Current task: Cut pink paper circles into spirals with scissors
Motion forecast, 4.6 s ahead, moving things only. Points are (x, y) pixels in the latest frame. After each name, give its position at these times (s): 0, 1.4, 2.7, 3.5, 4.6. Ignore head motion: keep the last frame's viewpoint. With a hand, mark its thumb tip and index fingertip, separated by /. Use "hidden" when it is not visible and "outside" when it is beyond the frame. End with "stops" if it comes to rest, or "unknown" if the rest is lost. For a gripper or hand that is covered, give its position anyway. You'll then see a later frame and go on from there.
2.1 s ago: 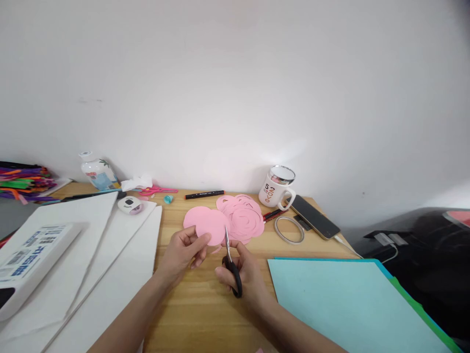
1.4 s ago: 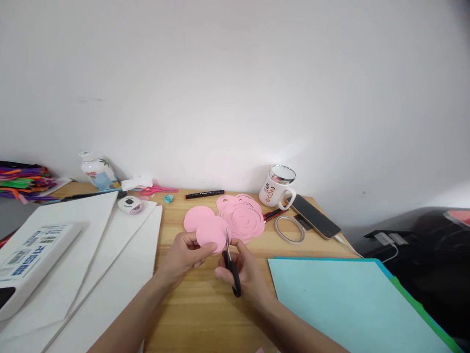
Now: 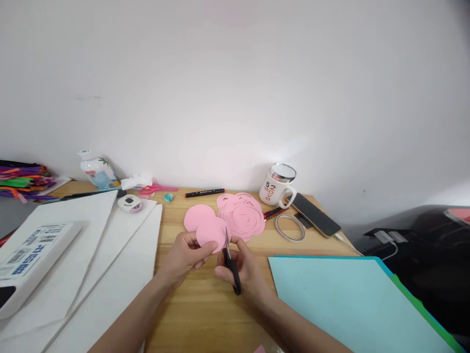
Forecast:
left hand: (218, 244)/(210, 253) (218, 244)/(209, 254) (219, 244)/(206, 254) (216, 238)/(205, 250) (211, 234)/(203, 244)

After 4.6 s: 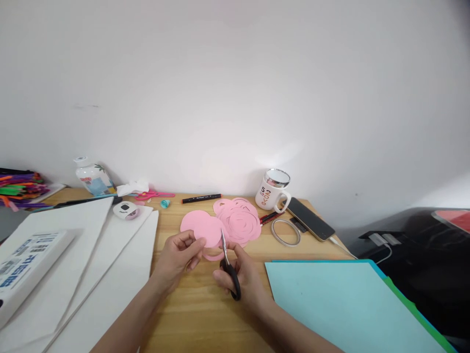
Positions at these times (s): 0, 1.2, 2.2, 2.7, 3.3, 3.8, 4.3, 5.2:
left hand: (208, 240)/(199, 251) (213, 249)/(210, 260) (217, 252)/(211, 265) (217, 252)/(204, 271) (215, 246)/(206, 268) (216, 248)/(208, 269) (216, 250)/(205, 270) (212, 247)/(202, 268)
right hand: (211, 273)/(220, 254) (209, 281)/(220, 256) (208, 277)/(219, 258) (206, 285)/(219, 258) (206, 279)/(216, 257) (204, 285)/(216, 257) (207, 278)/(217, 256) (206, 281)/(216, 256)

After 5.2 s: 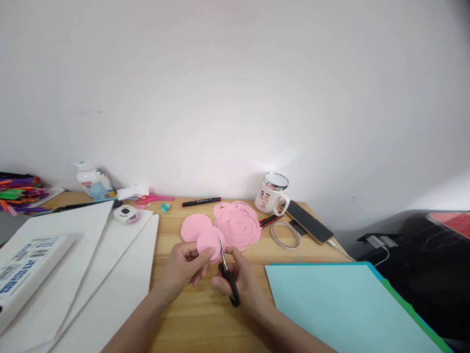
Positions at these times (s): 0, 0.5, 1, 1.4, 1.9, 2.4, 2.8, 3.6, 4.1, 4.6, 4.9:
left hand: (214, 251)/(204, 271) (217, 250)/(206, 271) (217, 255)/(204, 273) (217, 254)/(206, 269) (209, 242)/(200, 262) (217, 252)/(212, 272) (217, 253)/(209, 272) (209, 244)/(200, 266) (217, 255)/(213, 276) (215, 252)/(210, 271) (208, 244)/(205, 264)
right hand: (208, 284)/(217, 260) (207, 284)/(217, 260) (205, 292)/(217, 260) (208, 287)/(218, 259) (209, 286)/(216, 260) (206, 297)/(212, 264) (207, 294)/(217, 261) (208, 288)/(216, 261) (209, 298)/(217, 260) (208, 291)/(218, 261) (208, 288)/(215, 260)

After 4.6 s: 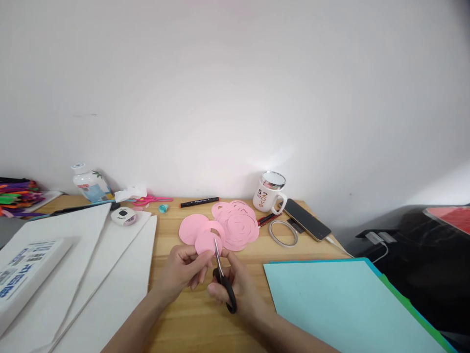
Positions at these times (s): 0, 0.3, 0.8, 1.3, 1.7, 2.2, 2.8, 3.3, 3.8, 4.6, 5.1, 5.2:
left hand: (212, 252)/(208, 271) (205, 244)/(202, 264) (215, 253)/(212, 273) (210, 250)/(208, 271) (205, 243)/(198, 269) (213, 252)/(207, 276) (207, 246)/(200, 270) (212, 251)/(207, 270) (213, 252)/(209, 274) (211, 249)/(206, 270) (209, 249)/(203, 269) (208, 247)/(204, 266)

